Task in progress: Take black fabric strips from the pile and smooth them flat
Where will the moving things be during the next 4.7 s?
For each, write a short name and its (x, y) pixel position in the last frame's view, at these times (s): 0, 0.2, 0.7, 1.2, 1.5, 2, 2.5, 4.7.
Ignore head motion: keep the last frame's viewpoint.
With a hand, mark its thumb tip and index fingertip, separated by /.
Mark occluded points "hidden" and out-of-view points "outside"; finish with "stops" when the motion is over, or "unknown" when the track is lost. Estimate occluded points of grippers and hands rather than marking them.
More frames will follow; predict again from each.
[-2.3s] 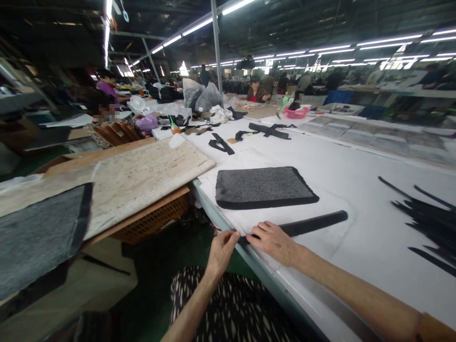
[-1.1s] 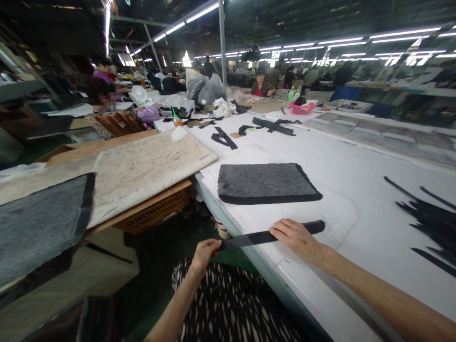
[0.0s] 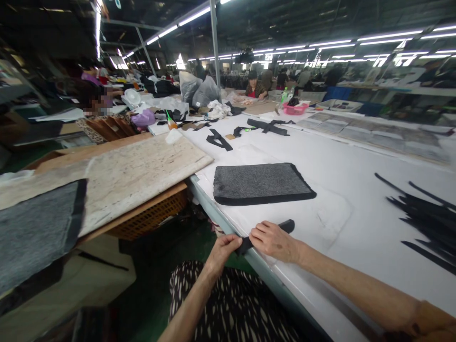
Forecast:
black fabric strip: (244, 245) (245, 245) (242, 246) (227, 254) (228, 253) (229, 254) (232, 254) (304, 234)
left hand: (244, 239)/(242, 248) (245, 241)/(242, 251) (242, 242)/(239, 251) (222, 252)/(219, 262) (223, 252)/(221, 261) (220, 255)/(216, 266) (220, 256)/(216, 267) unknown
right hand: (256, 237)/(256, 242) (257, 237)/(257, 241) (274, 230)/(269, 234) (258, 236)/(256, 239) (256, 236)/(254, 240) (264, 236)/(262, 239) (276, 232)/(271, 235) (261, 236)/(263, 237)

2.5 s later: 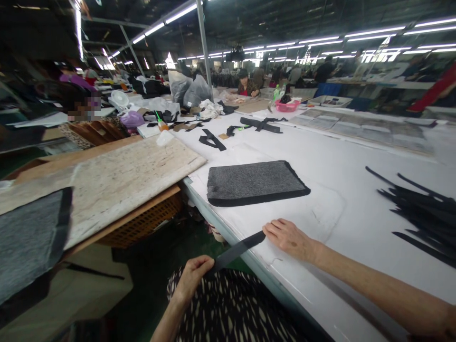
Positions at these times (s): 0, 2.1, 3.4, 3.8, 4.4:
black fabric strip: (228, 256) (300, 231) hidden hidden hidden
right hand: (271, 231)/(267, 234) (257, 236)/(259, 237) unknown

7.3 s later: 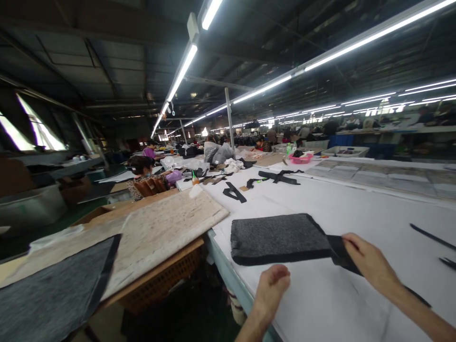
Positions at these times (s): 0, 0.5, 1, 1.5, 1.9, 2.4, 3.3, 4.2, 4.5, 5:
black fabric strip: (349, 260) (365, 270) (334, 275) (342, 283) (345, 300) (344, 304) (308, 296) (290, 304) (303, 294) (341, 292)
left hand: (287, 281)/(290, 273) (316, 279)/(311, 272) (310, 271)/(304, 264) (321, 281)/(304, 258) (319, 280)/(305, 262) (310, 284)/(305, 267) (263, 291)/(274, 283) (250, 313)/(254, 301) (270, 304)/(274, 295) (289, 298)/(297, 285)
right hand: (346, 240)/(341, 242) (327, 262)/(320, 267) (327, 264)/(323, 270) (327, 267)/(323, 272) (332, 270)/(326, 274) (371, 295)/(343, 277) (382, 311)/(359, 301) (355, 311)/(331, 297) (369, 291)/(344, 283) (405, 273)/(392, 272)

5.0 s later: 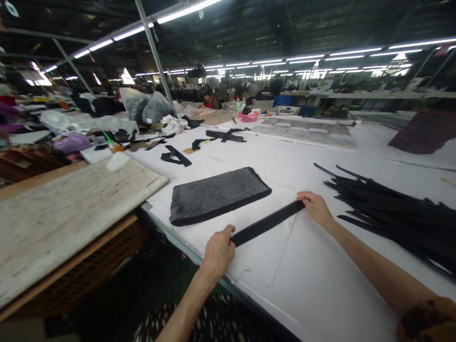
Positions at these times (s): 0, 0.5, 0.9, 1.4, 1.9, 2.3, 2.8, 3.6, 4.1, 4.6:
black fabric strip: (266, 224) (266, 223) (262, 228) (261, 228) (261, 228) (262, 228) (261, 229) (258, 233) (252, 235) (249, 235)
left hand: (227, 245)/(234, 232) (223, 248)/(232, 236) (213, 251)/(222, 241) (212, 252)/(222, 244) (212, 250)/(221, 250) (215, 257)/(220, 258) (213, 266)/(221, 261) (199, 262)/(213, 255) (205, 255)/(202, 272) (194, 256)/(201, 273)
right hand: (303, 199)/(296, 200) (259, 238)/(251, 239) (259, 236)/(256, 243) (232, 240)/(231, 245) (231, 241)/(230, 246) (232, 244)/(232, 248) (233, 247)/(227, 247) (230, 252)/(223, 252) (222, 255)/(217, 258) (221, 255)/(219, 257)

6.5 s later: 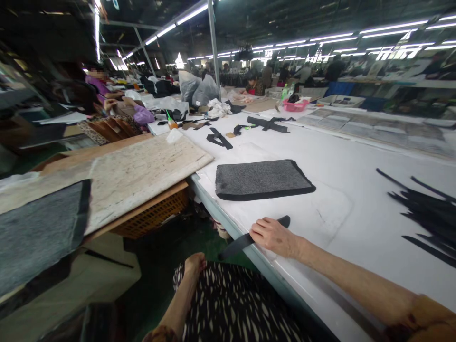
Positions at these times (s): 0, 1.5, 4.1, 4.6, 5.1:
black fabric strip: (248, 239) (231, 248) (312, 193) outside hidden
right hand: (258, 231)/(256, 236) (253, 233)/(255, 236) (363, 179)/(364, 185) outside unknown

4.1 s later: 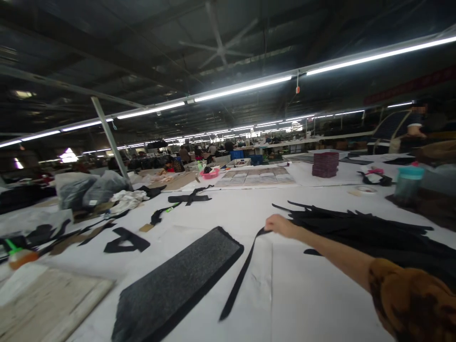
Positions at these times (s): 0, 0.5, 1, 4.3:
black fabric strip: (246, 264) (347, 223) hidden hidden
right hand: (268, 230)/(271, 234) (356, 204)/(362, 215) unknown

